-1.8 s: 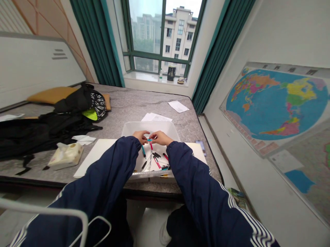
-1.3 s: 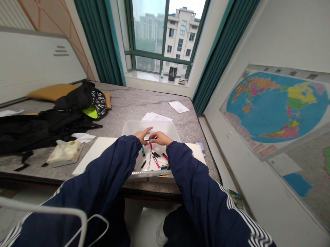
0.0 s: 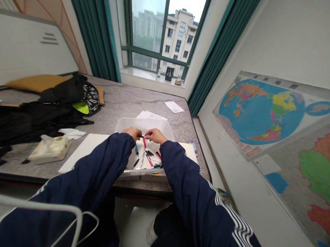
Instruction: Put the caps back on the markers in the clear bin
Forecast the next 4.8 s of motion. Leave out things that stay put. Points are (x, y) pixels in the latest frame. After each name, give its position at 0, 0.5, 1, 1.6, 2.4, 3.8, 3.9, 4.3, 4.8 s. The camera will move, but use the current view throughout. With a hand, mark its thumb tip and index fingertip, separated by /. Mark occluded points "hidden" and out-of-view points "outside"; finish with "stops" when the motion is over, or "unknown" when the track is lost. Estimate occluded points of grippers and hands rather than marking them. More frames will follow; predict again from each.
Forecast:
teal marker with black end: (143, 137) (143, 135) (143, 134) (144, 135) (143, 135) (145, 136) (146, 136) (146, 137) (142, 129)
right hand: (144, 138)/(145, 137) (143, 139)/(145, 136) (143, 136)/(146, 136) (145, 136)/(146, 137) (145, 134)/(146, 138) (147, 137)/(146, 136) (147, 138)/(146, 136) (146, 139)/(145, 137) (149, 151)/(152, 148)

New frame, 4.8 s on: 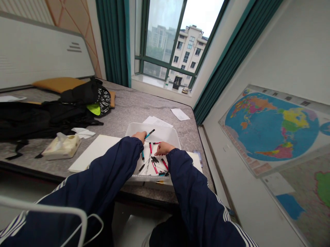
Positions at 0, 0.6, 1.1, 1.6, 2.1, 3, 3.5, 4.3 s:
right hand: (154, 157)/(158, 155) (147, 173)/(144, 170) (143, 174)/(140, 173) (141, 171)/(141, 171) (145, 176)/(143, 178) (143, 176)/(142, 177) (146, 154)/(144, 156) (145, 176)/(141, 178)

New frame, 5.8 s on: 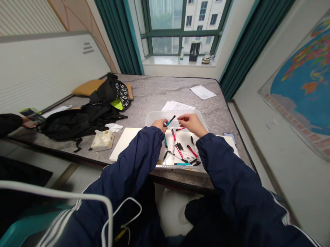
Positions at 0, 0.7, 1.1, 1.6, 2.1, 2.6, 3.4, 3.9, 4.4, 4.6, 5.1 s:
teal marker with black end: (170, 121) (173, 124) (173, 125) (173, 122) (173, 125) (174, 125) (174, 121) (176, 123) (176, 123) (175, 122) (178, 126)
left hand: (167, 128)/(168, 125) (167, 130)/(170, 126) (167, 129)/(170, 126) (168, 128)/(170, 124) (166, 130)/(169, 127) (167, 131)/(171, 127) (170, 128)/(170, 125) (171, 126)/(172, 124) (171, 126)/(170, 125) (171, 127)/(172, 125) (176, 133)/(175, 131)
right hand: (179, 122)/(176, 120) (181, 122)/(182, 117) (181, 125)/(181, 121) (181, 116)/(180, 118) (180, 122)/(181, 127) (180, 120)/(183, 126) (180, 116)/(183, 124) (183, 119)/(183, 121) (182, 115)/(184, 125) (182, 117)/(183, 122) (183, 117)/(184, 125)

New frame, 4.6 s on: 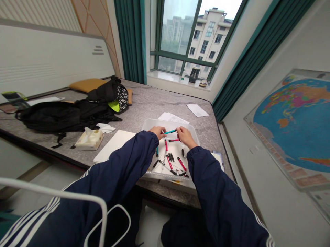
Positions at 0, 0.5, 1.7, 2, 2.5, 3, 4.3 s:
teal marker with black end: (171, 132) (173, 136) (171, 131) (172, 134) (180, 141) (168, 138) (162, 148)
left hand: (166, 136)/(166, 135) (169, 142)/(169, 141) (167, 136)/(169, 136) (169, 139)/(169, 139) (156, 115)/(159, 115) (158, 118)/(160, 117) (162, 138)/(163, 138)
right hand: (177, 128)/(177, 134) (178, 128)/(178, 136) (175, 129)/(176, 124) (175, 129)/(175, 124) (180, 128)/(179, 128) (170, 132)/(171, 132) (172, 147)/(170, 144)

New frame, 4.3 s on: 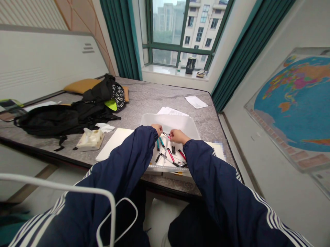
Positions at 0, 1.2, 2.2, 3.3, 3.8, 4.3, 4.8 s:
red marker: (166, 134) (162, 121) (162, 121) (162, 129) (163, 128) (163, 129) (160, 127)
left hand: (162, 132)/(162, 132) (163, 123)/(164, 124) (163, 123)/(163, 124) (161, 132)/(163, 131) (164, 132)/(163, 131) (163, 133)/(162, 133) (161, 131)/(160, 130)
right hand: (172, 140)/(170, 138) (171, 137)/(166, 136) (166, 139)/(165, 139) (168, 131)/(165, 129) (167, 122)/(167, 122) (165, 128)/(164, 129) (165, 160)/(163, 158)

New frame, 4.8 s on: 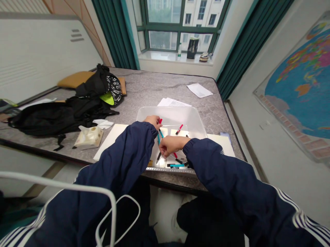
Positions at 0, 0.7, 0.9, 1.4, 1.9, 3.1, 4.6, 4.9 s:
red marker: (160, 121) (161, 122) (161, 120) (162, 112) (164, 114) (165, 118) (162, 114) (161, 112)
left hand: (161, 126)/(160, 125) (162, 126)/(161, 125) (163, 123)/(161, 123) (165, 116)/(165, 113) (166, 118)/(166, 116) (166, 122)/(166, 119) (162, 116)/(163, 110) (162, 116)/(163, 113)
right hand: (166, 157)/(165, 155) (164, 151)/(162, 150) (165, 126)/(164, 126) (167, 120)/(167, 119) (166, 119)/(166, 119) (168, 115)/(166, 118) (174, 132)/(171, 130) (174, 129)/(171, 128)

